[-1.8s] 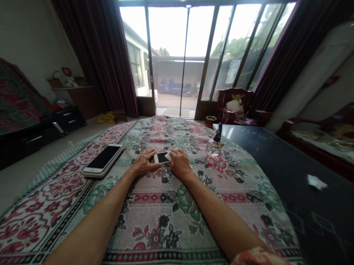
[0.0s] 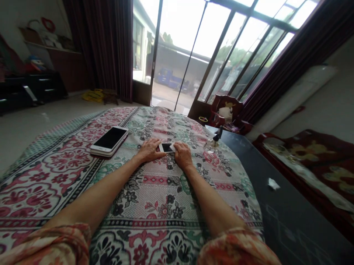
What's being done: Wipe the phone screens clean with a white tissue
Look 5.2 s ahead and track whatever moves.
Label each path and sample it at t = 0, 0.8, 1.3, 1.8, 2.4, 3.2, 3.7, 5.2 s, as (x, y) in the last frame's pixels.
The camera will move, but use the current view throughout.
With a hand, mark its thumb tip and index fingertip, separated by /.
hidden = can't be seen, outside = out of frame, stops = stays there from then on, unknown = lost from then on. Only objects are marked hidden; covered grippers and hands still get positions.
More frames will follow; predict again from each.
white tissue: (173, 147) (173, 147) (173, 147) (172, 147) (163, 145) (164, 145) (173, 148) (174, 147)
right hand: (177, 150)/(171, 146) (177, 150)/(172, 146) (178, 151)/(172, 146) (176, 151)/(171, 146) (165, 150)/(161, 147) (167, 150)/(163, 146) (177, 148)/(172, 147) (175, 149)/(170, 149)

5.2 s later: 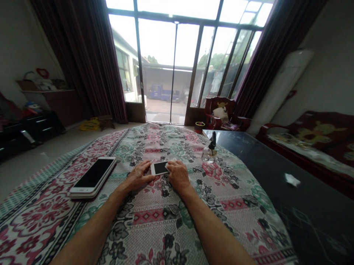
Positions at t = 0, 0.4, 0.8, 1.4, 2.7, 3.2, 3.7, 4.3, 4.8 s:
white tissue: (168, 166) (157, 168) (162, 168) (152, 170) (169, 166) (171, 166) (152, 170) (155, 170) (173, 166)
right hand: (170, 169)/(165, 170) (158, 176)/(153, 172) (168, 170)/(163, 164) (156, 174)/(151, 169) (172, 168)/(168, 169) (175, 168)/(171, 168) (152, 177)/(148, 176) (156, 176)/(153, 174) (176, 169)/(173, 168)

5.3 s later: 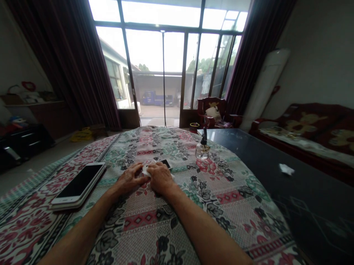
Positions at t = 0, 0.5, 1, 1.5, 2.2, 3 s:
white tissue: (147, 170) (162, 175) (162, 175) (158, 180) (142, 170) (143, 169)
left hand: (146, 178)/(147, 169) (149, 180)/(146, 171) (153, 181)/(150, 182) (154, 172)/(153, 166) (137, 172)/(144, 164) (138, 168)/(143, 163)
right hand: (150, 176)/(147, 175) (173, 159)/(167, 154) (170, 161)/(166, 162) (163, 165)/(157, 163) (149, 177)/(159, 158) (147, 181)/(157, 167)

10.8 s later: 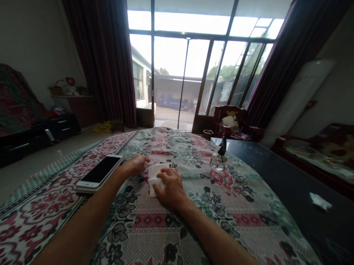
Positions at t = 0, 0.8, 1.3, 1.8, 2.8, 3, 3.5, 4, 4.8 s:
small white smartphone: (161, 174) (164, 173) (160, 171) (161, 168) (157, 168) (154, 165) (157, 173) (157, 177) (155, 170)
white tissue: (157, 177) (175, 168) (172, 170) (176, 161) (173, 165) (169, 169) (172, 169) (174, 170) (173, 164)
right hand: (156, 183)/(155, 178) (176, 175)/(174, 173) (176, 175)/(173, 171) (177, 161)/(175, 160) (173, 164)/(170, 160) (169, 169)/(166, 165) (175, 172)/(170, 167) (177, 171)/(172, 167) (173, 163)/(171, 162)

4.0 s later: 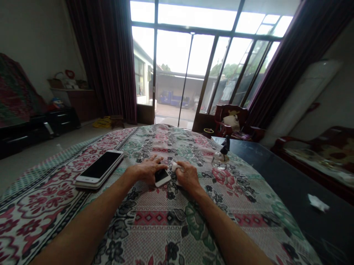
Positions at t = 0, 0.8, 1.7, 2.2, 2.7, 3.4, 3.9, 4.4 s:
small white smartphone: (159, 174) (157, 167) (156, 161) (156, 162) (160, 169) (162, 172) stops
white tissue: (175, 167) (175, 161) (170, 180) (167, 181) (178, 160) (168, 162) (159, 172) (183, 213)
left hand: (152, 185)/(168, 168) (162, 177)/(168, 170) (166, 169)/(171, 160) (164, 170)/(167, 164) (156, 179)/(165, 157) (153, 169)/(156, 169) unknown
right hand: (179, 168)/(174, 164) (175, 160)/(173, 159) (165, 167)/(163, 167) (165, 176)/(162, 177) (179, 162)/(176, 161) (172, 165)/(164, 162) (163, 175)/(154, 177) (171, 180)/(164, 176)

